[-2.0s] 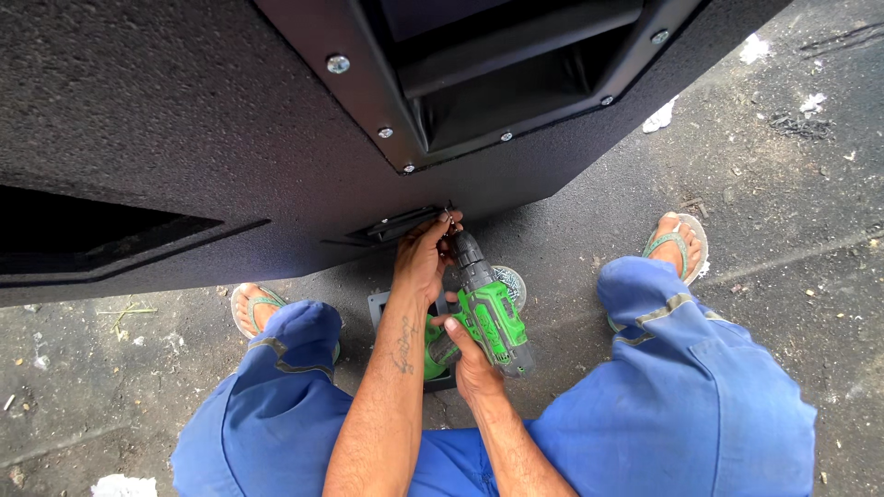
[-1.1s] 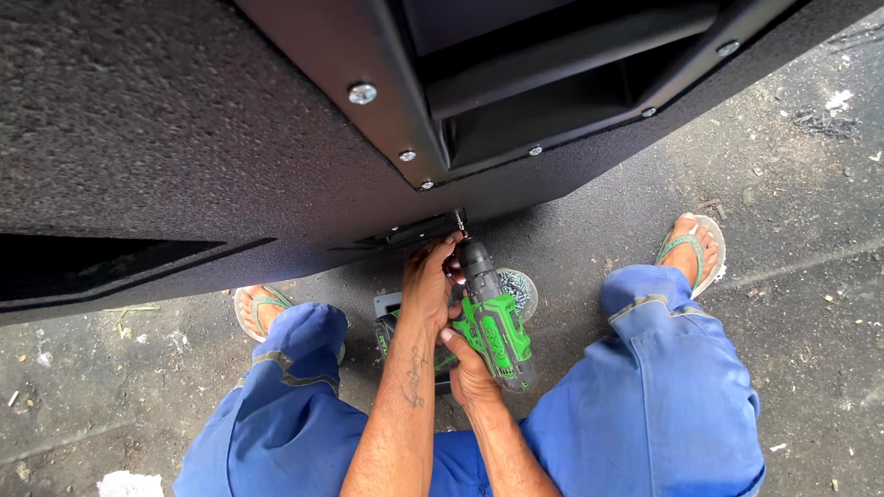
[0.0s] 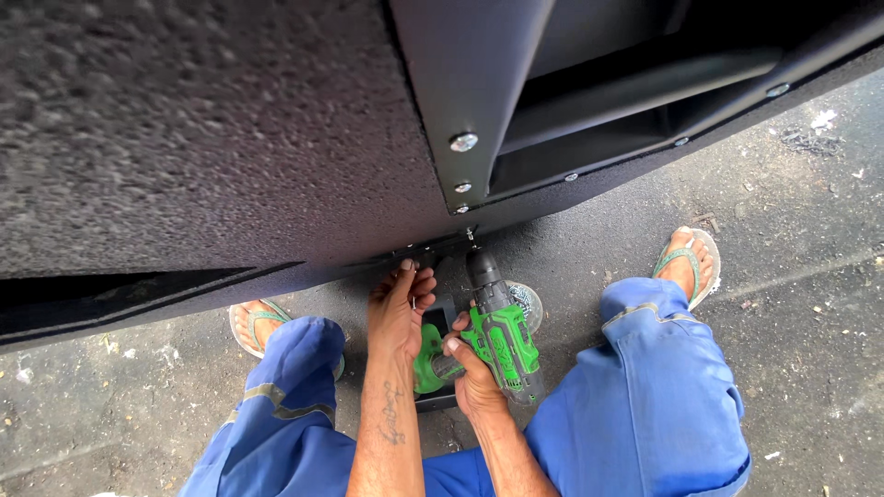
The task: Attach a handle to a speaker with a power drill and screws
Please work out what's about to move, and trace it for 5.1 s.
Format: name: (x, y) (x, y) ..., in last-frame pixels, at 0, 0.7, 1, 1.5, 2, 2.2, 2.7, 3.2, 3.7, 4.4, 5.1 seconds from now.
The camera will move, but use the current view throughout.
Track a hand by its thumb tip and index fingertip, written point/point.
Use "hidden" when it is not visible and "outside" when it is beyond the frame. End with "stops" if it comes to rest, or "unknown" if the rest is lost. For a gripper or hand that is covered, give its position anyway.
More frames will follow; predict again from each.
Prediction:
green cordless drill: (497, 337) (496, 336) (503, 352) (511, 356) (505, 343) (502, 338) (502, 331) (498, 330) (497, 327) (490, 326) (656, 368)
small silver screw: hidden hidden (433, 262) (453, 260) (468, 253) (467, 249) (463, 239) (471, 235) stops
left hand: (411, 263)/(417, 266) (419, 271)/(424, 268) (426, 260)/(433, 260) (448, 254)/(451, 259) (465, 248)/(474, 247) (463, 246)/(473, 244) (462, 240)/(469, 237) (440, 260)/(449, 256) (436, 272)/(447, 260) (423, 286)/(439, 297) (509, 312)/(498, 319)
right hand: (450, 340)/(473, 308) (451, 336)/(465, 318) (462, 357)/(472, 329) (472, 370)/(485, 340) (467, 349)/(478, 327) (461, 344)/(468, 325) (460, 331)/(450, 326) (458, 325)/(456, 319) (455, 324)/(456, 313) (446, 326)/(454, 316) (601, 342)/(611, 339)

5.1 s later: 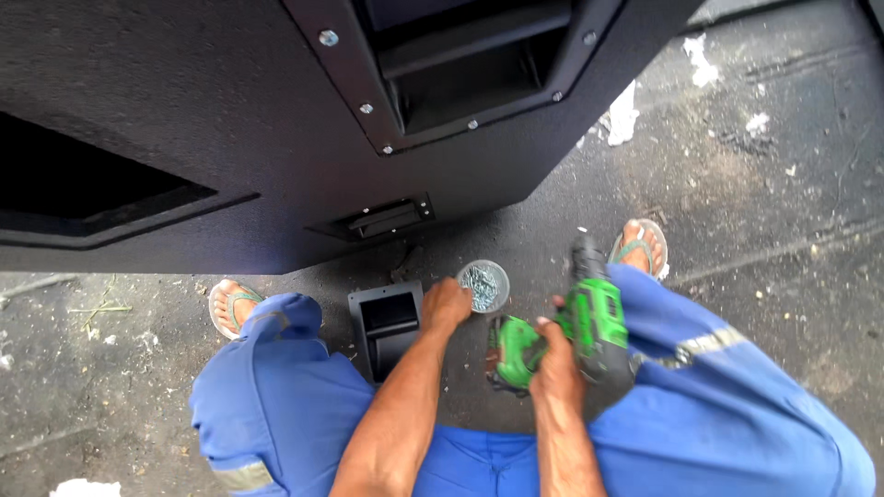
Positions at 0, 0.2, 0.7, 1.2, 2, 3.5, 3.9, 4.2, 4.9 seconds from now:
green cordless drill: (591, 326) (632, 321) (510, 323) (442, 340) (464, 328) (453, 292) stops
clear plastic cup of screws: (483, 286) (520, 284) (540, 287) stops
small silver screw: hidden hidden (424, 254) (363, 262) (393, 250) (431, 225) stops
left hand: (469, 289)/(461, 297) (501, 288)/(494, 300) (426, 257)/(433, 247) (358, 259)/(359, 260) (394, 242)/(392, 249) (430, 225)/(433, 227) (430, 224)/(434, 226) (429, 224)/(434, 225) (414, 246)/(423, 244)
right hand: (542, 304)/(553, 303) (572, 317)/(593, 297) (472, 330)/(482, 309) (407, 371)/(406, 333) (432, 358)/(432, 325) (423, 290)/(422, 287) (415, 307)/(428, 280) stops

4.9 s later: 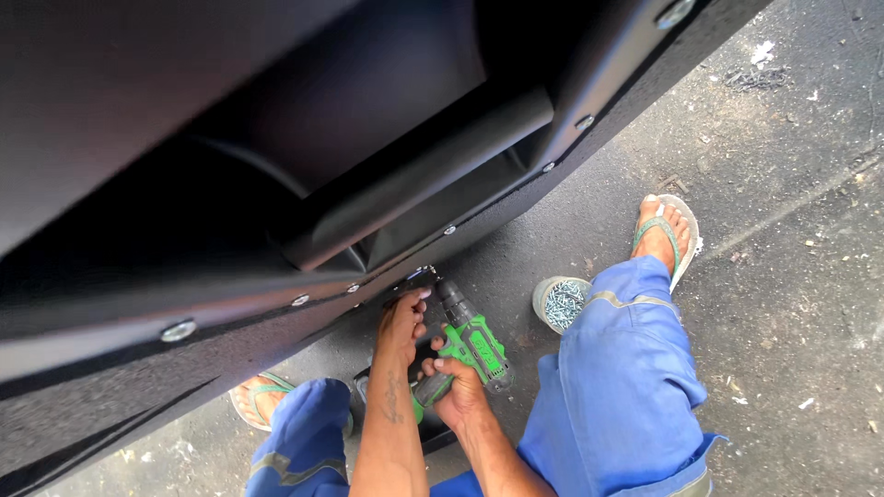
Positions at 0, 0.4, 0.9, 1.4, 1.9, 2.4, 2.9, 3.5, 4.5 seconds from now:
green cordless drill: (472, 345) (472, 351) (477, 373) (478, 408) (470, 417) (433, 438) (425, 391) stops
small silver screw: hidden hidden hidden (374, 355) (367, 361) (367, 358) (372, 319) (362, 316) (358, 319)
left hand: (420, 298)/(429, 292) (394, 332)/(400, 312) (379, 340)/(379, 328) (364, 356)/(366, 356) (361, 357)/(361, 361) (369, 351)/(370, 358) (379, 313)/(384, 315) (366, 317)/(375, 322) (389, 349)/(412, 365)
right hand: (435, 365)/(445, 331) (435, 364)/(445, 330) (442, 397)/(446, 388) (458, 456)/(443, 431) (448, 463)/(437, 441) (452, 459)/(412, 405) (452, 383)/(406, 358) (442, 378)/(397, 353) (441, 379)/(395, 350)

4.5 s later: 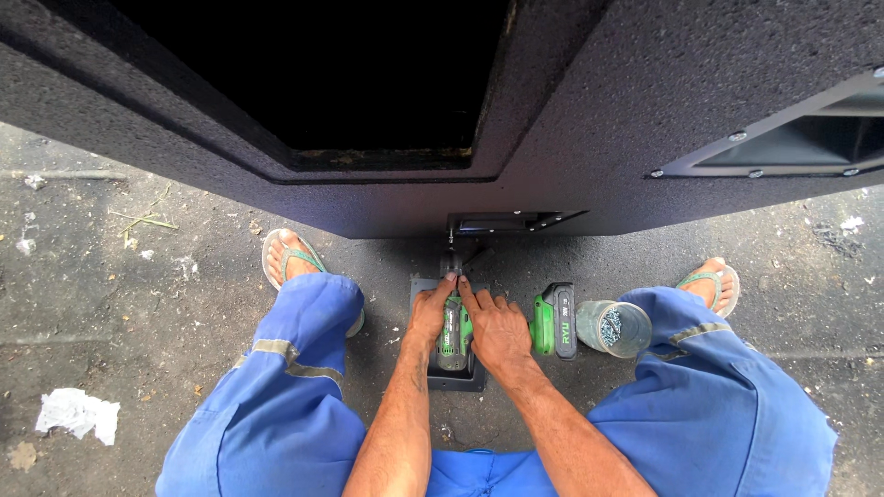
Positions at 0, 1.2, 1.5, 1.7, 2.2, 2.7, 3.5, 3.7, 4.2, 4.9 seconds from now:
green cordless drill: (461, 326) (456, 325) (456, 324) (456, 322) (470, 349) (532, 355) (541, 351) (520, 354) (484, 355) (467, 337)
small silver screw: hidden hidden hidden hidden hidden (459, 270) (459, 269) (459, 268) (454, 253) (454, 235)
left hand: (456, 278)/(458, 304) (455, 271)/(456, 299) (458, 267)/(461, 296) (455, 266)/(460, 289) (432, 289)/(440, 275) (456, 259)/(460, 261) (459, 257)/(462, 257) (461, 256)/(465, 257) (452, 246)/(461, 254) (451, 238)/(463, 238)
right hand: (486, 328)/(461, 281) (482, 324)/(459, 275) (482, 324)/(460, 274) (481, 323)/(458, 275) (496, 362)/(477, 305) (512, 386)/(522, 329) (508, 382)/(506, 367) (514, 380)/(513, 326) (491, 355)/(481, 307) (502, 341)/(469, 293)

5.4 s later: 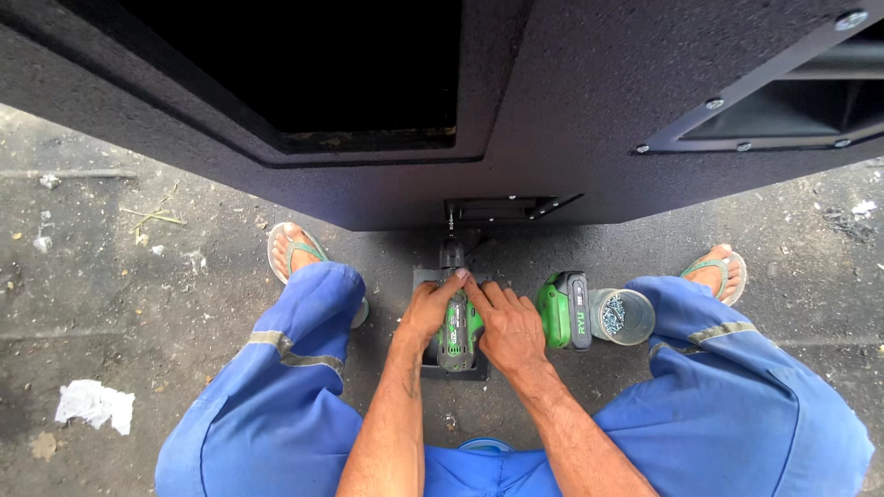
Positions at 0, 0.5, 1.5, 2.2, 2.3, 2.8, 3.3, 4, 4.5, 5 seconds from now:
green cordless drill: (463, 323) (462, 319) (460, 315) (458, 325) (464, 329) (556, 339) (545, 340) (543, 329) (474, 342) (472, 327)
small silver screw: hidden hidden hidden hidden hidden (463, 243) (453, 242) (449, 240) (447, 220) (450, 211)
left hand: (466, 274)/(456, 303) (462, 274)/(455, 300) (464, 265)/(460, 291) (433, 261)/(435, 256) (434, 285)/(443, 269) (454, 254)/(454, 235) (446, 235)/(443, 232) (444, 230)/(440, 229) (445, 223)/(444, 219) (449, 221)/(450, 213)
right hand: (496, 320)/(467, 283) (495, 317)/(467, 281) (494, 313)/(466, 275) (493, 324)/(462, 278) (496, 336)/(468, 284) (531, 377)/(537, 313) (511, 381)/(516, 360) (503, 366)/(506, 356) (512, 338)/(470, 291) (511, 326)/(472, 274)

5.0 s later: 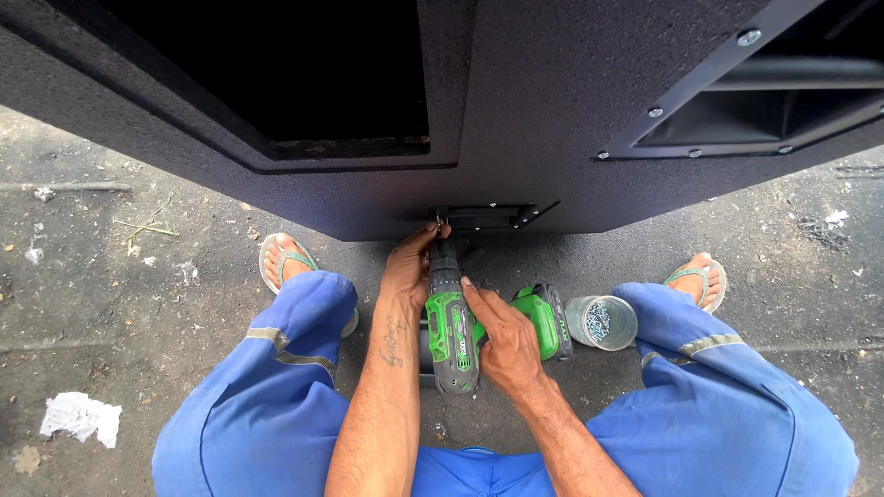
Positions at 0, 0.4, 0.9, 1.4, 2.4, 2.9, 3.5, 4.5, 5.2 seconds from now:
green cordless drill: (460, 331) (455, 333) (449, 332) (450, 330) (447, 328) (488, 334) (544, 342) (557, 341) (452, 345)
small silver screw: hidden hidden hidden hidden hidden hidden (446, 254) (435, 263) (432, 219)
left hand: (438, 230)/(440, 223) (430, 239)/(432, 264) (451, 274)/(447, 296) (448, 270)/(445, 292) (438, 254)/(441, 275) (397, 270)/(402, 253) (445, 260)/(439, 251) (428, 262)/(430, 258) (430, 225)/(438, 222)
right hand: (498, 330)/(459, 279) (492, 329)/(454, 285) (487, 333)/(452, 287) (487, 330)/(452, 284) (483, 325)/(451, 278) (481, 362)/(488, 299) (502, 377)/(511, 352) (527, 376)/(518, 318) (462, 334)/(459, 293)

